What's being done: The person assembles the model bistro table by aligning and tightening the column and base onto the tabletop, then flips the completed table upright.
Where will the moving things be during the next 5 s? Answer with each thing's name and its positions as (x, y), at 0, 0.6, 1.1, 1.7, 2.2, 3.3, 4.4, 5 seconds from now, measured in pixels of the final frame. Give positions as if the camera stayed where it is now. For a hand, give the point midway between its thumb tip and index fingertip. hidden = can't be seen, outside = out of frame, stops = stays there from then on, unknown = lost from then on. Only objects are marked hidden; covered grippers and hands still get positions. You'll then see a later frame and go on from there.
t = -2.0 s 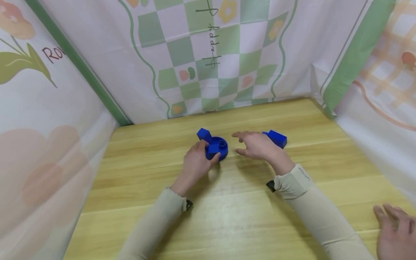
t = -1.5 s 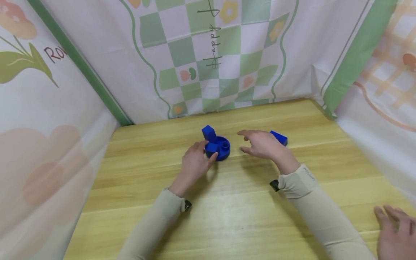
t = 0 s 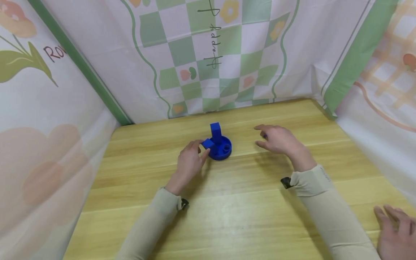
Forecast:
blue table leg with threaded tip: (277, 139) (277, 139) (275, 139) (275, 139) (275, 138) (273, 131) (256, 134) (249, 136)
right hand: (264, 136) (275, 134) (284, 135) (288, 139) (288, 140) (283, 127) (266, 131) (258, 133)

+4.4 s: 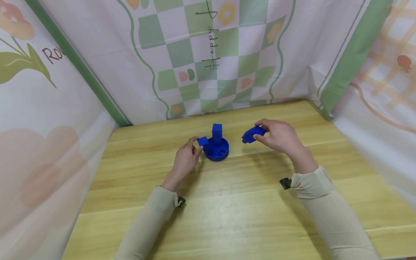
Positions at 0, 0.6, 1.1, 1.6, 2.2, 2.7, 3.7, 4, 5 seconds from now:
blue table leg with threaded tip: (254, 134) (246, 136) (241, 138) (235, 140) (229, 142) (226, 144) (223, 146) (219, 145) (222, 142)
right hand: (263, 131) (256, 133) (249, 136) (244, 137) (237, 140) (232, 143) (228, 145) (228, 144) (230, 140)

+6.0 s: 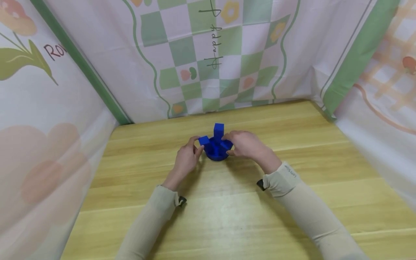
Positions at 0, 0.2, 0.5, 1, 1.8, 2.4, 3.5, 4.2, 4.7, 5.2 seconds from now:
round blue tabletop with attached legs: (217, 149) (217, 149) (217, 149) (217, 149) (218, 149) (218, 149) (214, 139) (214, 137) stops
blue table leg with threaded tip: (226, 146) (226, 146) (226, 146) (226, 147) (226, 147) (225, 145) (224, 126) (221, 119) (224, 121) hidden
left hand: (210, 141) (210, 141) (210, 141) (211, 143) (215, 152) (216, 151) (212, 143) (211, 139) stops
right hand: (234, 147) (234, 147) (234, 146) (238, 145) (237, 153) (235, 149) (233, 136) (234, 133) stops

